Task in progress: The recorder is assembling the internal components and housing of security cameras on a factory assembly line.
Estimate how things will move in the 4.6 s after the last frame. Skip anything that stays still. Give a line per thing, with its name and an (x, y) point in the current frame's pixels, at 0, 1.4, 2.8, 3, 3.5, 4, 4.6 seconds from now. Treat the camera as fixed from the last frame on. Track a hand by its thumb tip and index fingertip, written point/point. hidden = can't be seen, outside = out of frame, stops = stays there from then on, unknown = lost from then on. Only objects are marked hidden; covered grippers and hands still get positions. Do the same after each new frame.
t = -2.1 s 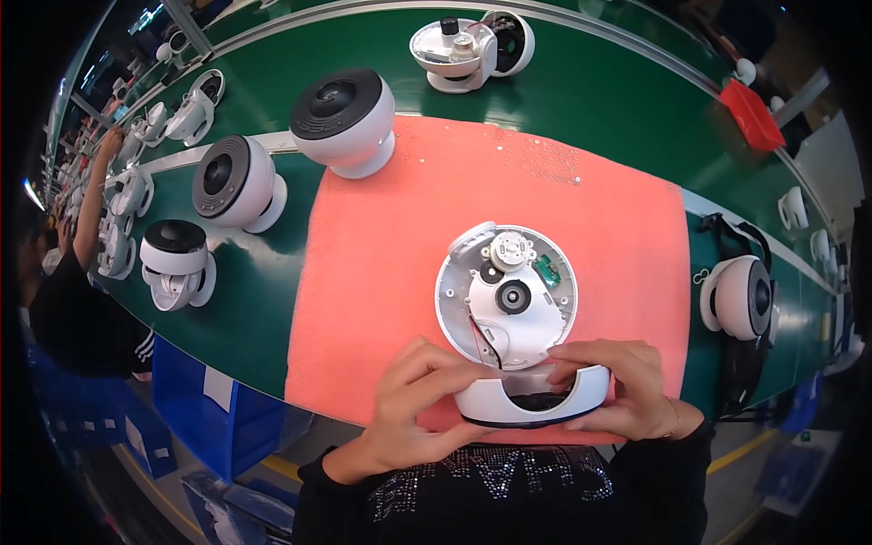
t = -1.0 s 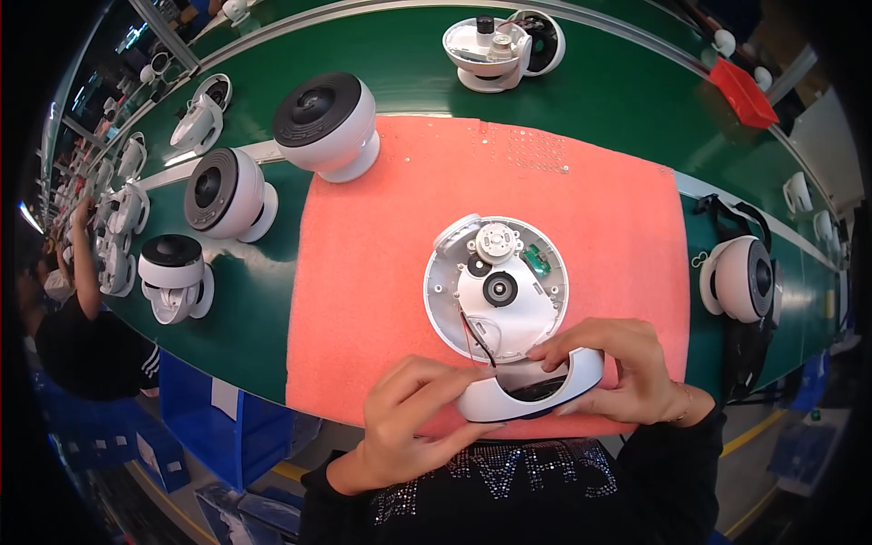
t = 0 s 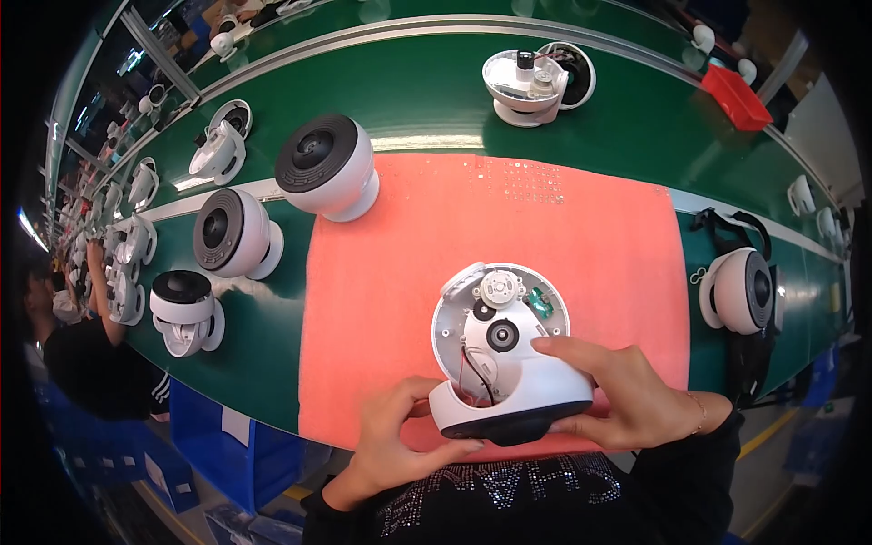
white dome camera with black face: (505, 357) (498, 342) (499, 335) (504, 336) (502, 330) (482, 335) (235, 331)
white dome camera with black face: (533, 83) (533, 83) (533, 83) (533, 83) (533, 83) (653, 103) (524, 307)
left hand: (479, 443)/(451, 384) (455, 380)/(424, 378) (462, 368)/(419, 366) (465, 361)/(427, 366) (451, 349)/(422, 361) (437, 350)/(404, 302) (206, 357)/(220, 329)
right hand: (558, 429)/(535, 338) (544, 324)/(553, 306) (523, 326)/(506, 258) (536, 304)/(515, 267) (671, 126)/(667, 142) (669, 134)/(664, 128) (594, 252)/(550, 238)

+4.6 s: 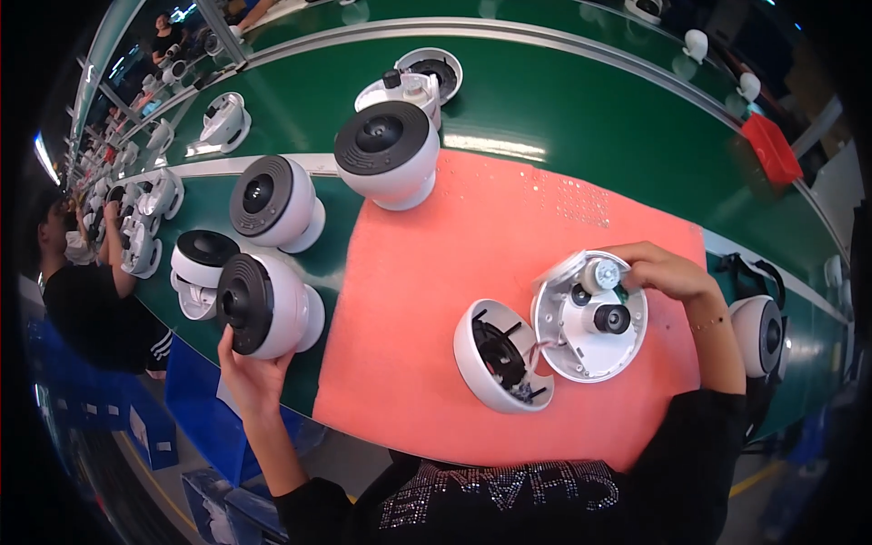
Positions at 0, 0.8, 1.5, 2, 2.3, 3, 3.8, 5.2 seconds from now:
white dome camera with black face: (572, 324) (582, 306) (576, 350) (597, 314) (599, 316) (604, 312) (596, 307) (589, 297)
left hand: (228, 327)/(246, 299) (416, 410)/(453, 386) (512, 426)/(509, 379) (559, 365)/(523, 342) (569, 374)/(533, 342) (557, 415)/(556, 332) (549, 346)/(507, 326) (557, 325)/(491, 315)
right hand: (633, 281)/(593, 262) (469, 351)/(446, 275) (613, 458)/(638, 361) (631, 295)/(626, 277) (623, 313)/(620, 281) (668, 311)/(647, 279) (614, 262)/(636, 277) (610, 340)/(591, 298)

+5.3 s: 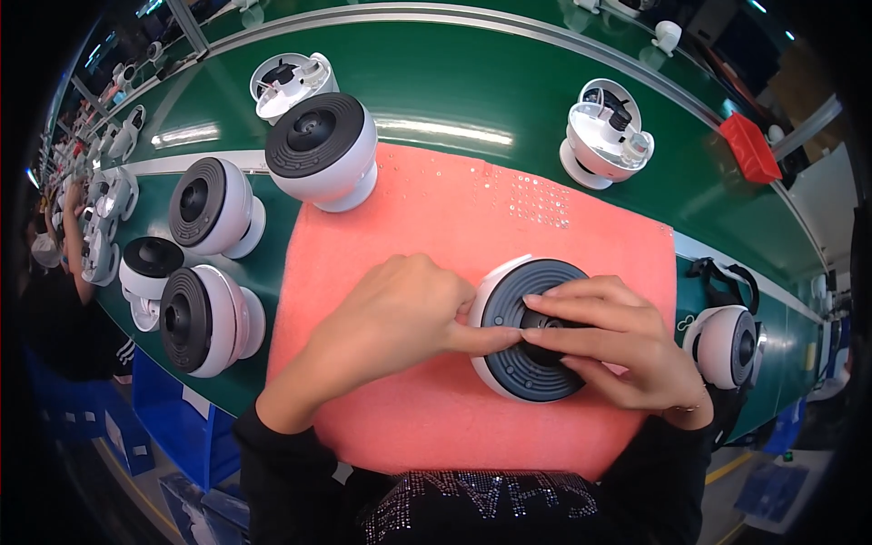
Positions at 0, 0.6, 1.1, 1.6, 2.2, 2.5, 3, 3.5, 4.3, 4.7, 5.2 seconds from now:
white dome camera with black face: (534, 328) (551, 299) hidden (672, 105) (662, 144) stops
white dome camera with black face: (606, 136) (606, 136) (606, 136) (606, 136) (704, 166) (731, 126) (459, 353) (481, 379) (503, 325) (501, 314) (487, 325)
left hand: (505, 346)/(434, 333) (519, 366)/(491, 240) (368, 119)/(425, 67) (481, 108)/(478, 104) (469, 106)/(480, 110) (455, 145)/(536, 159) (333, 361)/(390, 341) (349, 452)/(417, 360) (471, 340)/(432, 314) (461, 314)/(413, 311) (468, 303)/(404, 309)
right hand: (567, 367)/(537, 331) (553, 330)/(564, 229) (492, 199)/(612, 54) (559, 106)/(539, 113) (688, 175)/(694, 187) (725, 169)/(699, 143) (540, 334)/(533, 282) (491, 496)/(457, 490) (552, 311)/(550, 279) (543, 251)/(573, 273) (540, 254)/(568, 272)

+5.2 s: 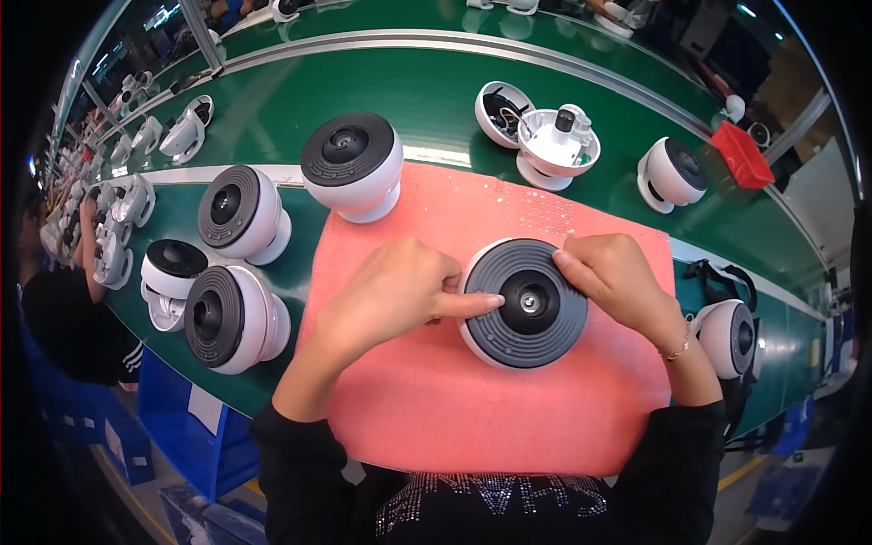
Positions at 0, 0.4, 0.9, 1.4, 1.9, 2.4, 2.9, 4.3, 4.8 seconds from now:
white dome camera with black face: (523, 302) (522, 304) (523, 304) (522, 315) (534, 200) (495, 99) (546, 123) (613, 149) (613, 149)
white dome camera with black face: (548, 140) (548, 140) (548, 140) (548, 140) (548, 140) (548, 140) (548, 140) (502, 244) (459, 329)
left hand: (495, 301)/(435, 310) (490, 303)/(431, 308) (491, 302)/(432, 305) (487, 306)/(488, 304) (469, 239)/(456, 156) (385, 121)/(433, 89) (493, 142)/(486, 139) (385, 283)/(446, 279) (368, 395)/(387, 334)
right hand: (556, 257)/(580, 274) (554, 257)/(583, 280) (556, 261)/(587, 288) (546, 280)/(540, 275) (530, 249)/(561, 133) (485, 184)/(556, 83) (561, 127)/(554, 142) (583, 201)/(543, 192) (561, 343)/(578, 270)

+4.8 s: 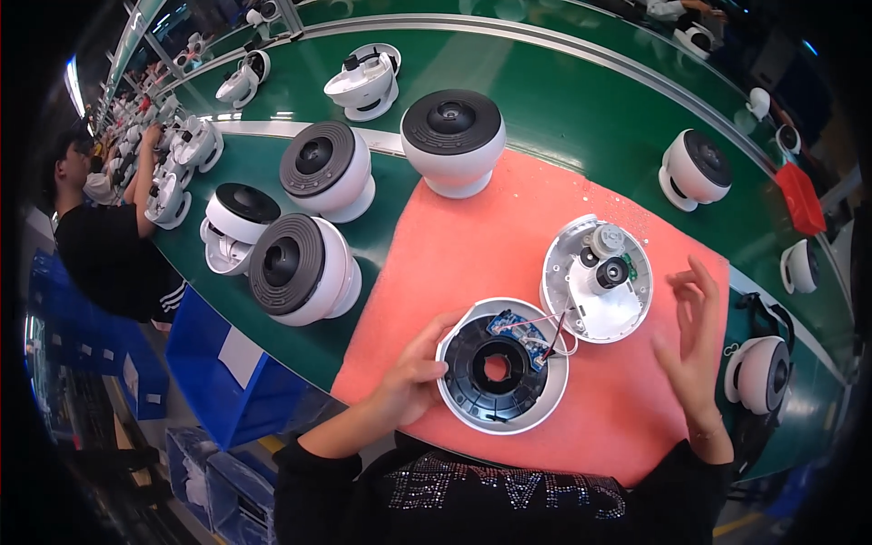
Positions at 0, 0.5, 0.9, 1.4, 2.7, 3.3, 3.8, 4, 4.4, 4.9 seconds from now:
white dome camera with black face: (556, 316) (600, 310) (608, 328) (591, 334) (581, 335) (616, 305) (738, 123) (754, 108) (732, 155) (747, 196)
white dome camera with black face: (362, 82) (362, 82) (362, 82) (362, 82) (362, 82) (362, 82) (362, 82) (362, 82) (362, 82) (559, 109)
left hand: (449, 369)/(472, 312) (541, 332)/(517, 276) (543, 351)/(540, 299) (545, 375)/(524, 340) (540, 358)/(492, 347) (576, 363)/(557, 254) (491, 164)/(533, 89) (518, 108)/(552, 61) (602, 111)/(560, 122) (539, 112)/(509, 111)
right hand: (641, 347)/(665, 281) (651, 400)/(645, 335) (659, 331)/(654, 297) (627, 330)/(635, 319) (594, 379)/(570, 337) (609, 326)/(626, 251) (600, 260)/(701, 101) (617, 192)/(707, 91) (702, 147)/(681, 146) (701, 171)/(744, 170)

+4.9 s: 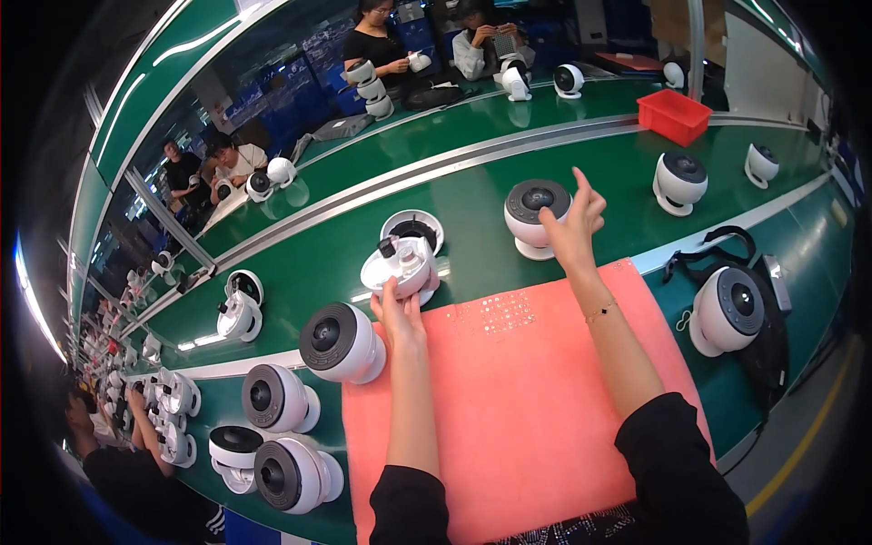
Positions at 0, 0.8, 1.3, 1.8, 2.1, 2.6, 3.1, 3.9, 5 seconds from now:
white dome camera with black face: (402, 262) (488, 424) (507, 463) (503, 466) (497, 466) (491, 465) (460, 442) (339, 316) (464, 277)
left hand: (388, 277)/(375, 283) (516, 365)/(523, 368) (485, 425)/(479, 414) (496, 505)/(455, 497) (489, 495)/(456, 492) (485, 491)/(451, 488) (492, 488)/(448, 416) (302, 335)/(333, 293) (386, 295)/(385, 275)
right hand: (536, 217)/(573, 177) (597, 421)/(580, 377) (552, 465)/(542, 426) (531, 444)/(552, 419) (522, 441)/(545, 415) (524, 513)/(486, 479) (497, 470)/(482, 398) (380, 356)/(390, 259) outside

